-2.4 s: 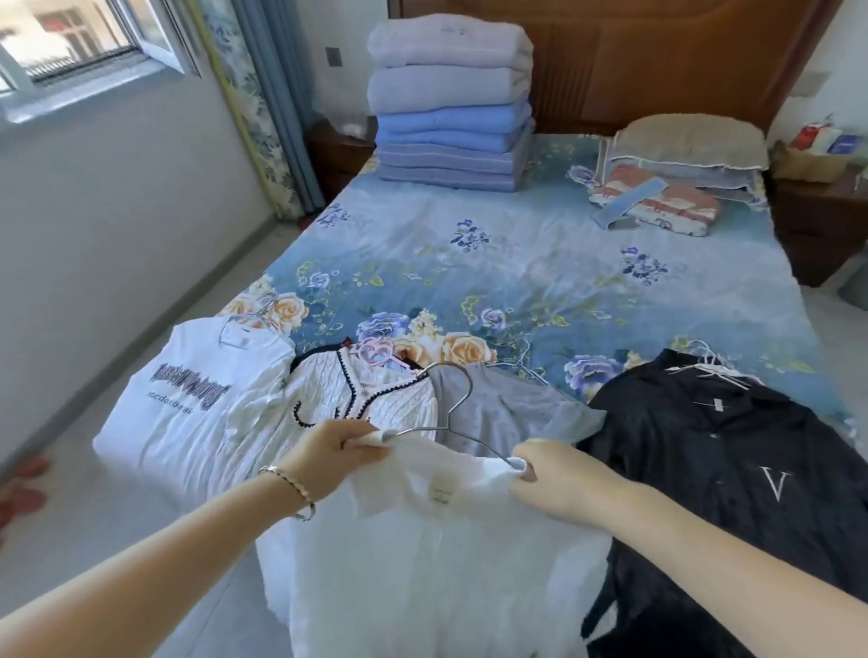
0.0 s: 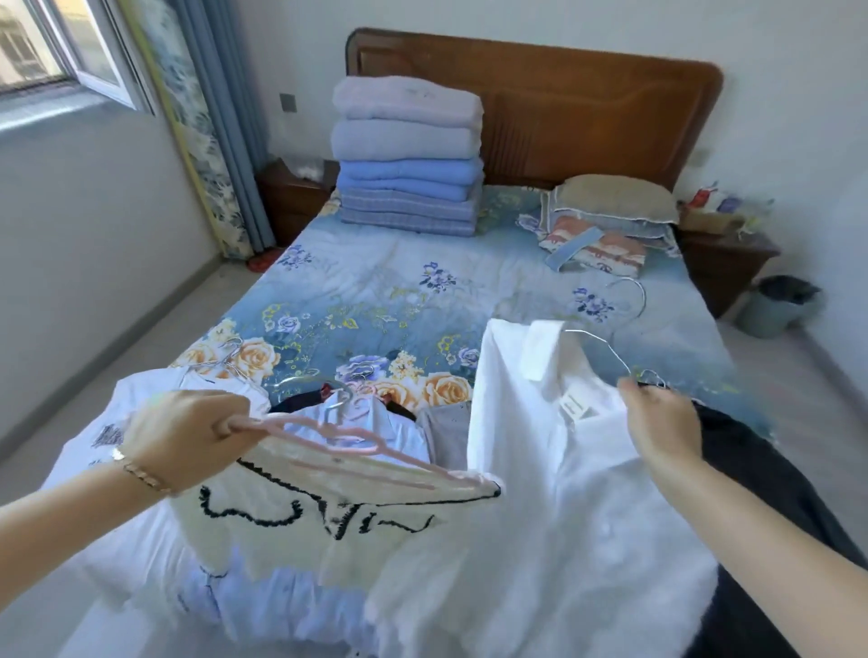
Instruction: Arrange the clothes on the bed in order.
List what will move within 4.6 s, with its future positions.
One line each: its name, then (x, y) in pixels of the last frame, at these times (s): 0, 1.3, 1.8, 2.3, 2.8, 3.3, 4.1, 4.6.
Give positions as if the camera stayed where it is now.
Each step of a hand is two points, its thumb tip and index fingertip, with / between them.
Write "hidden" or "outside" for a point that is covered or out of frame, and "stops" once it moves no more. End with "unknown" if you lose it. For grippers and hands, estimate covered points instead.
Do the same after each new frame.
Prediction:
white collared shirt: (570, 509) (475, 473) (348, 504) (351, 394) (362, 417) (374, 398) (597, 407) (606, 430)
white cardigan with black trim: (332, 522) outside outside (324, 438) (345, 456) (348, 407) (576, 405) (587, 415)
light blue shirt: (298, 583) (298, 583) (298, 583) (298, 583) (298, 583) (369, 403) (485, 359) (501, 372)
black shirt with V logo: (773, 516) (773, 516) (773, 516) (773, 516) (773, 516) (773, 516) (773, 516) (692, 431)
left hand: (275, 424)/(249, 419) (304, 473)/(238, 490) (185, 457)/(81, 465) (310, 385)/(287, 381) (333, 412)/(322, 414) (338, 380)/(345, 376) (565, 367)/(556, 361) (574, 387)/(570, 383)
right hand: (625, 380)/(629, 419) (521, 451)/(559, 463) (395, 498)/(439, 504) (392, 398)/(393, 399) (394, 418)/(396, 419) (395, 399)/(404, 407) (654, 401)/(655, 413) (692, 415)/(707, 412)

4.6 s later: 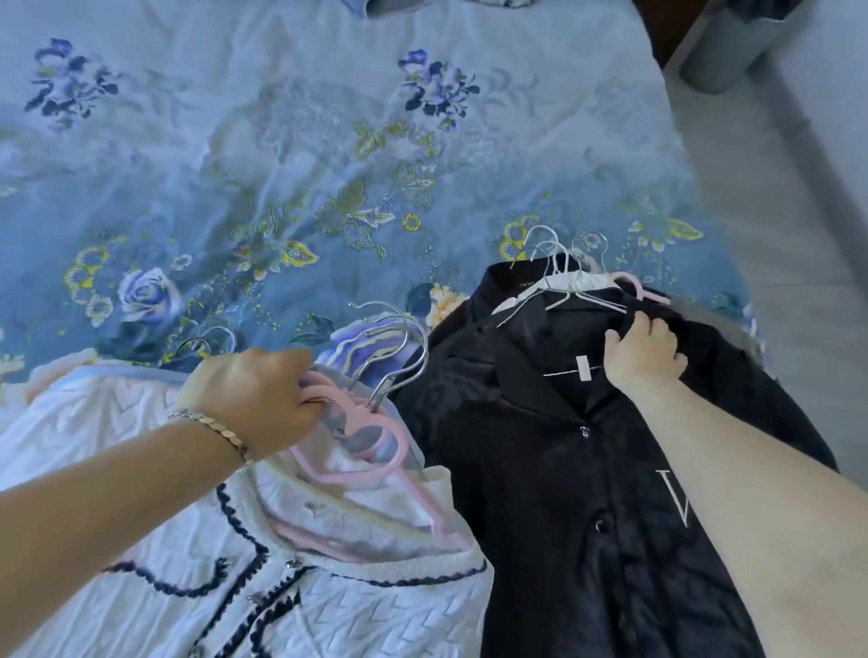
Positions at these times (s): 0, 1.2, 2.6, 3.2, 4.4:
black shirt with V logo: (610, 502) (583, 646) hidden hidden hidden

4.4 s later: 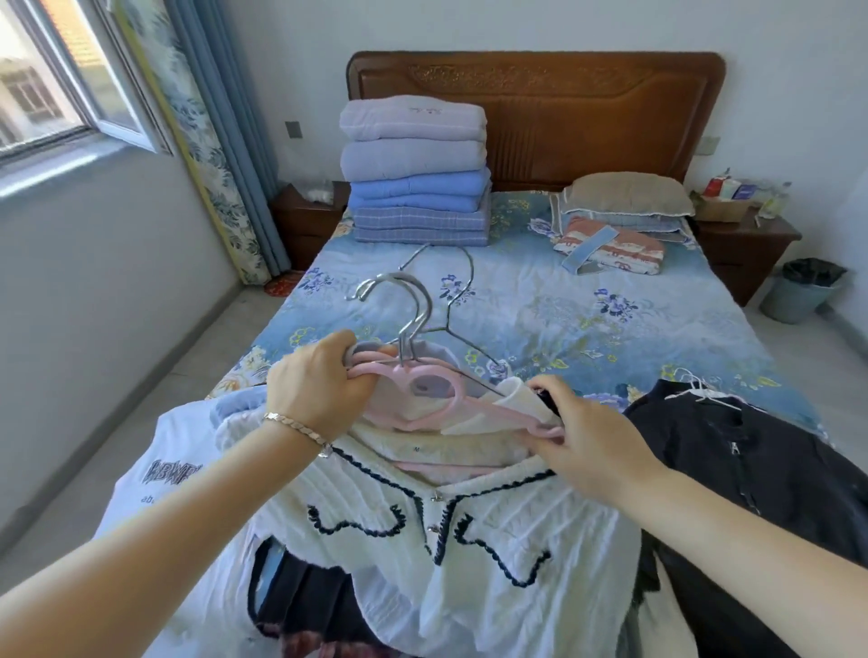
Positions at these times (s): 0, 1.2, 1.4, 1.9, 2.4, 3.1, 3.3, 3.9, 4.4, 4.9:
white collared shirt: (495, 411) (390, 393) (395, 387) (416, 394) (454, 392) hidden hidden hidden hidden hidden
white cardigan with black trim: (441, 549) (365, 496) (373, 473) (385, 482) (436, 437) stops
light blue shirt: (241, 403) (256, 395) (301, 391) (327, 411) hidden hidden hidden hidden hidden hidden
black shirt with V logo: (547, 403) (426, 405) (430, 412) (446, 428) (454, 449) stops
black leather jacket: (753, 488) (753, 488) (753, 488) (753, 488) (753, 488) (753, 488) (736, 482) (804, 455) (781, 467) (801, 460)
cream hooded top: hidden hidden hidden hidden (699, 391) (699, 391) (699, 391) (699, 391) (687, 435) (716, 421)
left hand: (372, 357)/(353, 363) (332, 379)/(320, 388) (359, 382)/(348, 385) (383, 403)/(382, 395) (567, 421)/(565, 429) (657, 418)/(634, 401) (662, 416)/(644, 411) (772, 424)/(767, 411) (668, 415)/(645, 399) (699, 413)/(694, 415)
right hand: (515, 422)/(517, 384) (402, 417)/(418, 416) (417, 409)/(427, 411) (442, 425)/(440, 419) (628, 459)/(624, 466) (741, 439)/(736, 438) (737, 436)/(731, 433) (780, 387)/(779, 399) (774, 413)/(791, 411) (782, 408)/(792, 411)

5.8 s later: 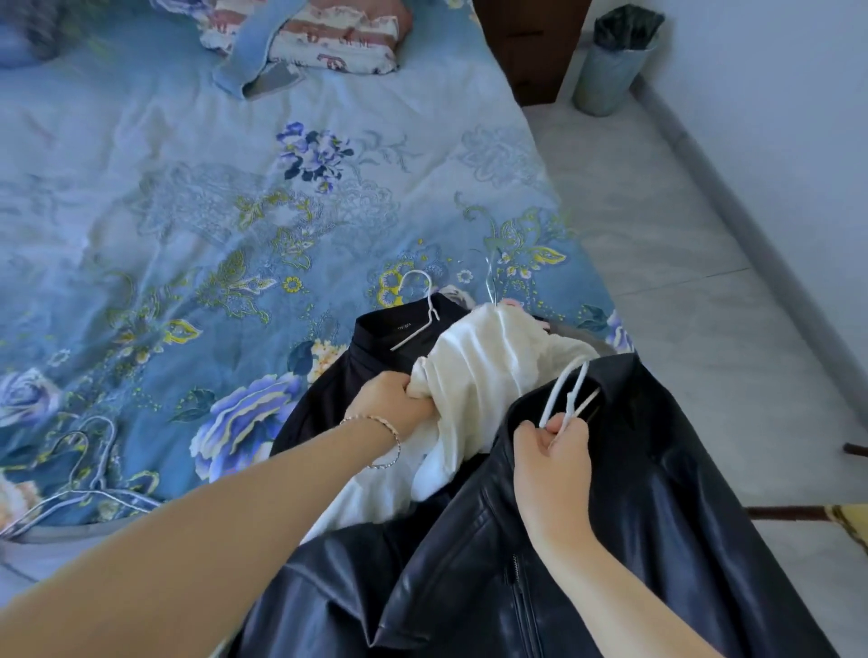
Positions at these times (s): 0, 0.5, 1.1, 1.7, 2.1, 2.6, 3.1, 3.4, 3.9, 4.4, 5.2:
black leather jacket: (542, 556) outside outside outside (508, 587) (476, 510) (410, 392) stops
cream hooded top: (468, 387) (442, 505) hidden hidden hidden hidden hidden hidden hidden outside outside

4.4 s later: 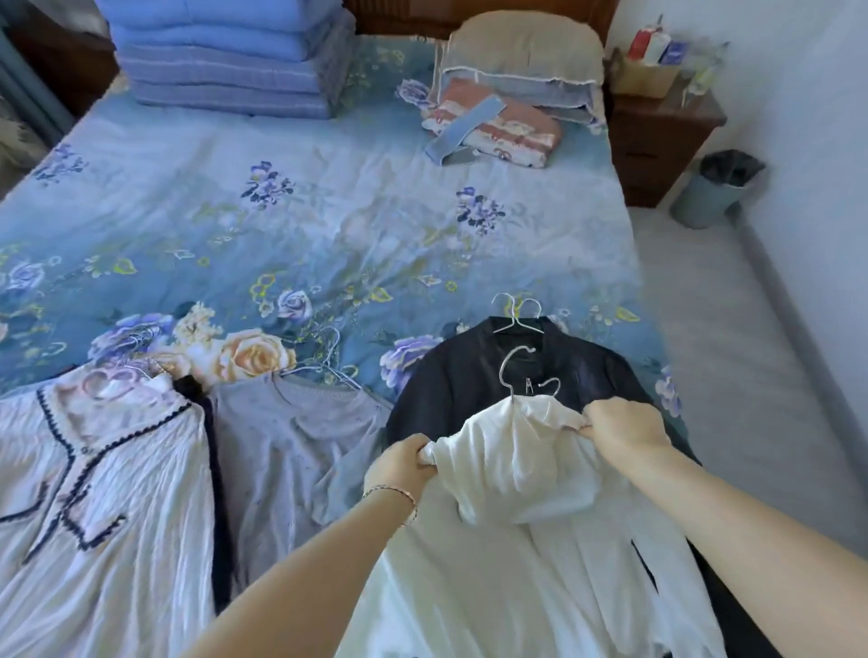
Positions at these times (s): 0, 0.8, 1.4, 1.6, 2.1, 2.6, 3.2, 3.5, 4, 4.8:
white cardigan with black trim: (88, 502) (88, 502) (88, 502) (88, 502) (88, 502) (3, 477) outside hidden hidden hidden
cream hooded top: (529, 536) (434, 475) (256, 531) (225, 527) (214, 491) (209, 499) (257, 469) (208, 435) hidden hidden
left hand: (432, 462)/(436, 464) (325, 427)/(328, 443) outside/(27, 514) outside/(10, 482) (29, 409)/(24, 389) (51, 394)/(36, 408) outside outside unknown
right hand: (575, 418)/(587, 422) (382, 277)/(363, 273) (178, 396)/(246, 400) (141, 392)/(177, 415) (179, 409)/(197, 416) (172, 411)/(192, 421) (239, 379)/(269, 414) (160, 265)/(238, 288) unknown

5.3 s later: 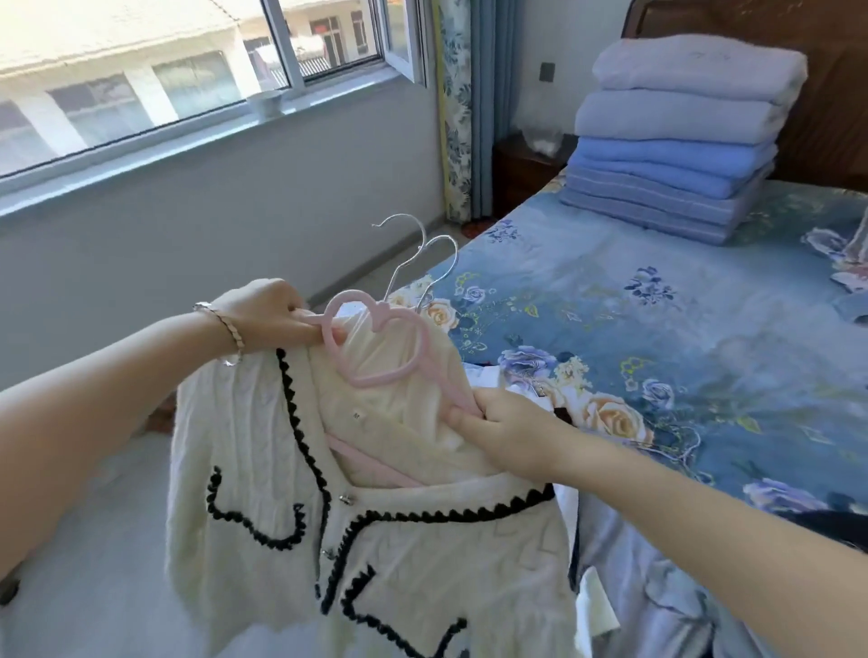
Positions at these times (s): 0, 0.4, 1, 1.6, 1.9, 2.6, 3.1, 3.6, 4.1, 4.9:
white cardigan with black trim: (353, 536) (446, 454) (458, 476) (457, 446) stops
cream hooded top: (400, 380) (480, 388) (507, 419) (598, 599) (598, 599) (598, 599) (598, 599) hidden hidden hidden
grey-green T-shirt on pink heart hanger: (765, 591) (765, 591) (765, 591) (765, 591) outside outside outside outside outside hidden
grey patterned top bunched with another grey top: (651, 570) (651, 570) (651, 570) (651, 570) (651, 570) (599, 538) (675, 555) (693, 504) (757, 531) outside
left hand: (350, 334)/(283, 331) (456, 349)/(434, 354) (482, 388)/(492, 378) (678, 532)/(679, 545) (695, 539)/(700, 549) (651, 448)/(635, 445) (733, 471)/(721, 476) (749, 358)/(722, 380) outside/(825, 328) outside
right hand: (438, 408)/(470, 428) (509, 391)/(517, 401) (545, 438)/(546, 434) outside outside outside outside outside unknown

